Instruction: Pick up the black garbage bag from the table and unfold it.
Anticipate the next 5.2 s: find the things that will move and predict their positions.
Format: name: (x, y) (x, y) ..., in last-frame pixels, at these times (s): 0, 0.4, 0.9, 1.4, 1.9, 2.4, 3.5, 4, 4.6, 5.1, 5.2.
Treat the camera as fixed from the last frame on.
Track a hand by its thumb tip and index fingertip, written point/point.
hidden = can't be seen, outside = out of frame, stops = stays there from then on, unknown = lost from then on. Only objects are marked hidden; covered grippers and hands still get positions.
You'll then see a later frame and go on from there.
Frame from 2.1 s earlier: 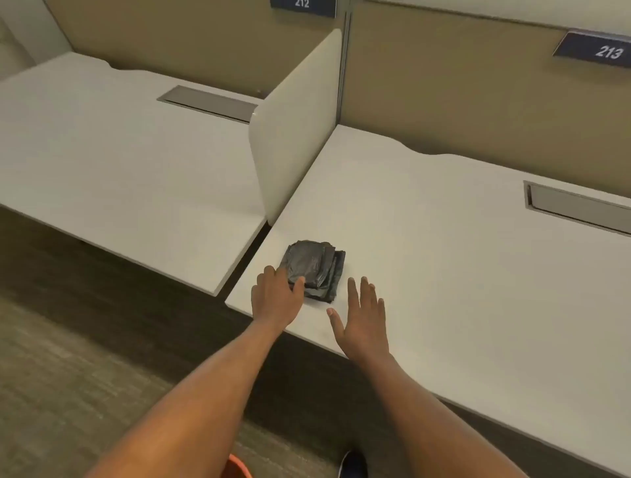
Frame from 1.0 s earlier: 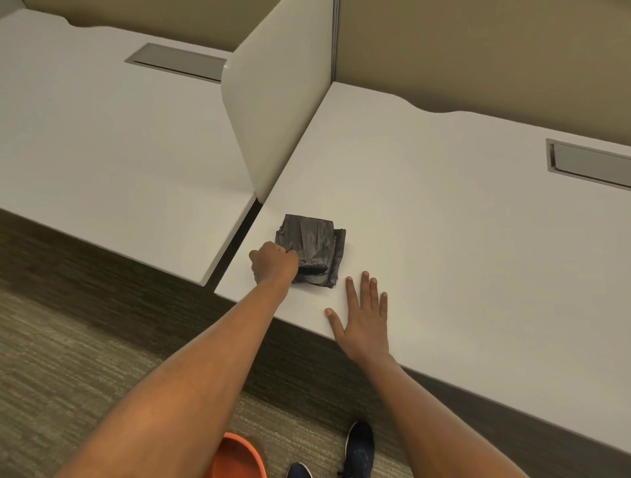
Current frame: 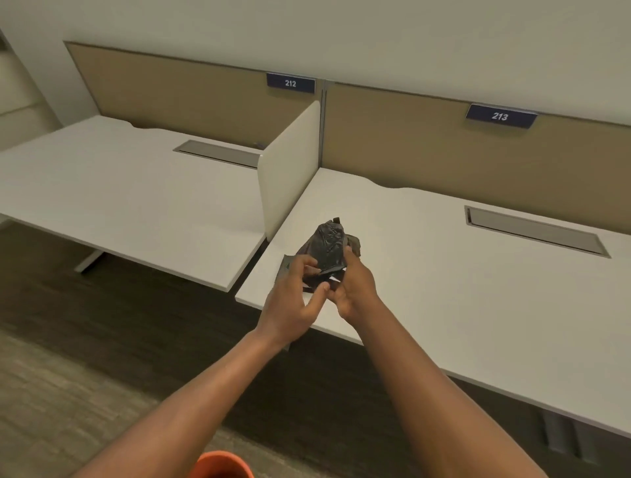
black garbage bag: (326, 248) (313, 335) outside outside outside outside outside outside outside outside outside
left hand: (327, 285)/(318, 265) (318, 320)/(318, 332) (257, 468)/(269, 462) outside outside outside outside outside outside outside outside
right hand: (343, 248)/(328, 252) (325, 368)/(318, 334) outside/(277, 477) outside outside outside outside outside outside (239, 446)/(245, 421) (230, 455)/(232, 428)

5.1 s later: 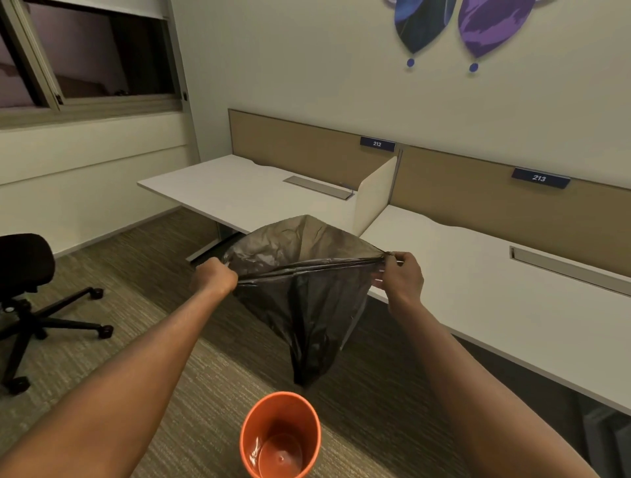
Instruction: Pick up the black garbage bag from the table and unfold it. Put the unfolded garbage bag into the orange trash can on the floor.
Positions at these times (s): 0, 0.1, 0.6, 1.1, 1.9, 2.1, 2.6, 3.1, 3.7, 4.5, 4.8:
black garbage bag: (306, 286) (306, 281) (326, 309) (307, 315) (320, 185) (320, 292) (318, 217) (308, 257) (304, 374) (287, 395) (292, 407)
left hand: (228, 277)/(220, 273) (230, 291)/(219, 289) (322, 283)/(311, 221) (285, 228)/(297, 237) (294, 169)/(293, 178) (278, 322)/(275, 323) (278, 197)/(272, 205) (240, 202)/(242, 208) (233, 340)/(236, 350) (251, 368)/(254, 366) (264, 400)/(266, 399)
right hand: (391, 258)/(390, 256) (387, 260)/(385, 257) (322, 252)/(315, 262) (353, 285)/(364, 279) (338, 206)/(350, 189) (340, 327)/(340, 326) (345, 229)/(349, 211) (367, 207)/(362, 194) (361, 335)/(355, 330) (325, 381)/(322, 378) (324, 395)/(320, 396)

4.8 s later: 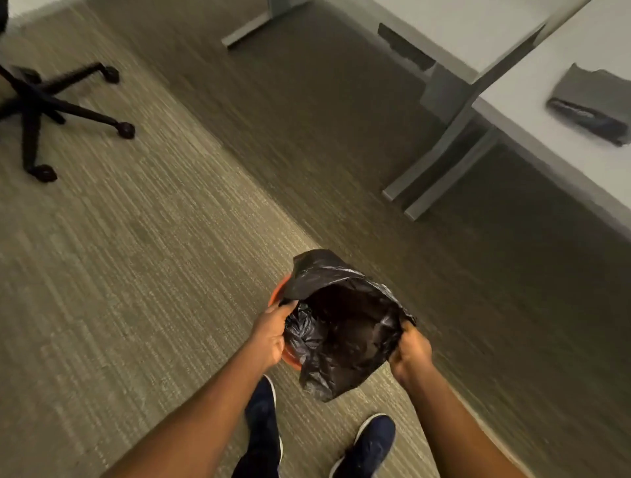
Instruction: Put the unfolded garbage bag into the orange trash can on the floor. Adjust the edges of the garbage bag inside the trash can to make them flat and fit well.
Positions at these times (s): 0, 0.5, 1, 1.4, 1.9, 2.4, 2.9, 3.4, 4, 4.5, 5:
black garbage bag: (341, 323) (338, 358) (326, 320) (321, 300) (317, 301) (315, 305) (317, 310) (318, 314) (316, 311) (317, 314) (316, 316)
left hand: (299, 304)/(303, 298) (292, 336)/(296, 334) (270, 289)/(273, 299) (275, 273)/(275, 283) (270, 284)/(273, 292) (267, 312)/(271, 319) (270, 349)/(272, 344) (271, 344)/(274, 346) (267, 343)/(268, 343) (273, 319)/(271, 313) (271, 328)/(269, 314)
right hand: (396, 318)/(389, 319) (389, 337)/(382, 343) (384, 297)/(381, 307) (368, 274)/(367, 284) (356, 267)/(357, 278) (362, 296)/(365, 305) (366, 345)/(364, 345) (375, 346)/(372, 348) (350, 361)/(345, 357) (366, 298)/(373, 307) (310, 262)/(319, 256)

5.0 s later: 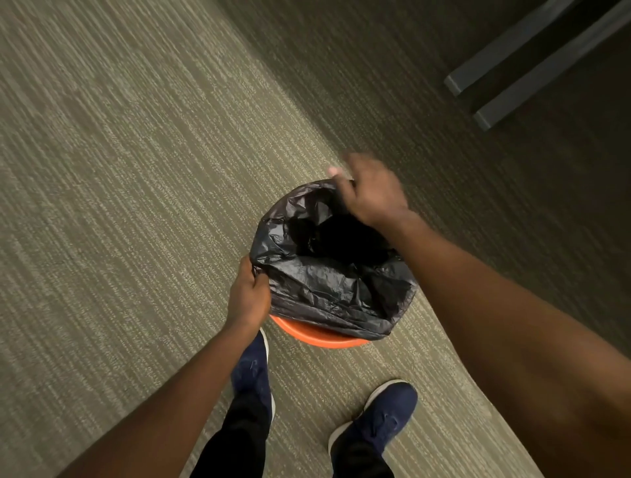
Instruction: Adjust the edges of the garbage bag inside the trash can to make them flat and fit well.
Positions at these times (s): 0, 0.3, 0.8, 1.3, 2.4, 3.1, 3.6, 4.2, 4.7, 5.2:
left hand: (260, 274)/(258, 252) (251, 272)/(258, 266) (249, 283)/(255, 284) (267, 306)/(263, 309) (273, 322)/(279, 309) (255, 288)/(292, 287) (248, 283)/(271, 292) (230, 263)/(254, 265) (250, 238)/(269, 249) (233, 246)/(247, 247)
right hand: (331, 168)/(347, 162) (274, 186)/(300, 189) (343, 249)/(357, 236) (372, 335)/(371, 351) (383, 338)/(372, 327) (286, 317)/(297, 304) (323, 291)/(327, 287) (345, 208)/(352, 230) (260, 275)/(267, 274) (391, 280)/(423, 263)

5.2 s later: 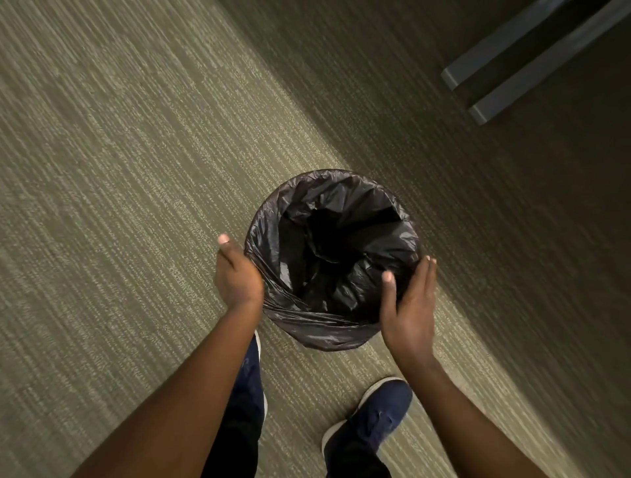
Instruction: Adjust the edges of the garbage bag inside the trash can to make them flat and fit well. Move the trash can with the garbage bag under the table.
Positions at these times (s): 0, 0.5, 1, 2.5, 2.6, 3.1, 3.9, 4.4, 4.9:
black garbage bag: (333, 258) (333, 258) (330, 254) (354, 260) (369, 253) (491, 197) (522, 126) (552, 126) outside
orange trash can: (333, 262) (333, 262) (333, 262) (354, 263) (370, 256) (493, 202) (523, 130) (552, 129) outside
left hand: (223, 239)/(237, 241) (244, 299)/(264, 308) (252, 300)/(272, 306) (283, 244)/(282, 245) (294, 247)/(293, 248) (404, 244)/(394, 239) (460, 159)/(455, 156) (505, 146)/(487, 144) (592, 131)/(571, 112)

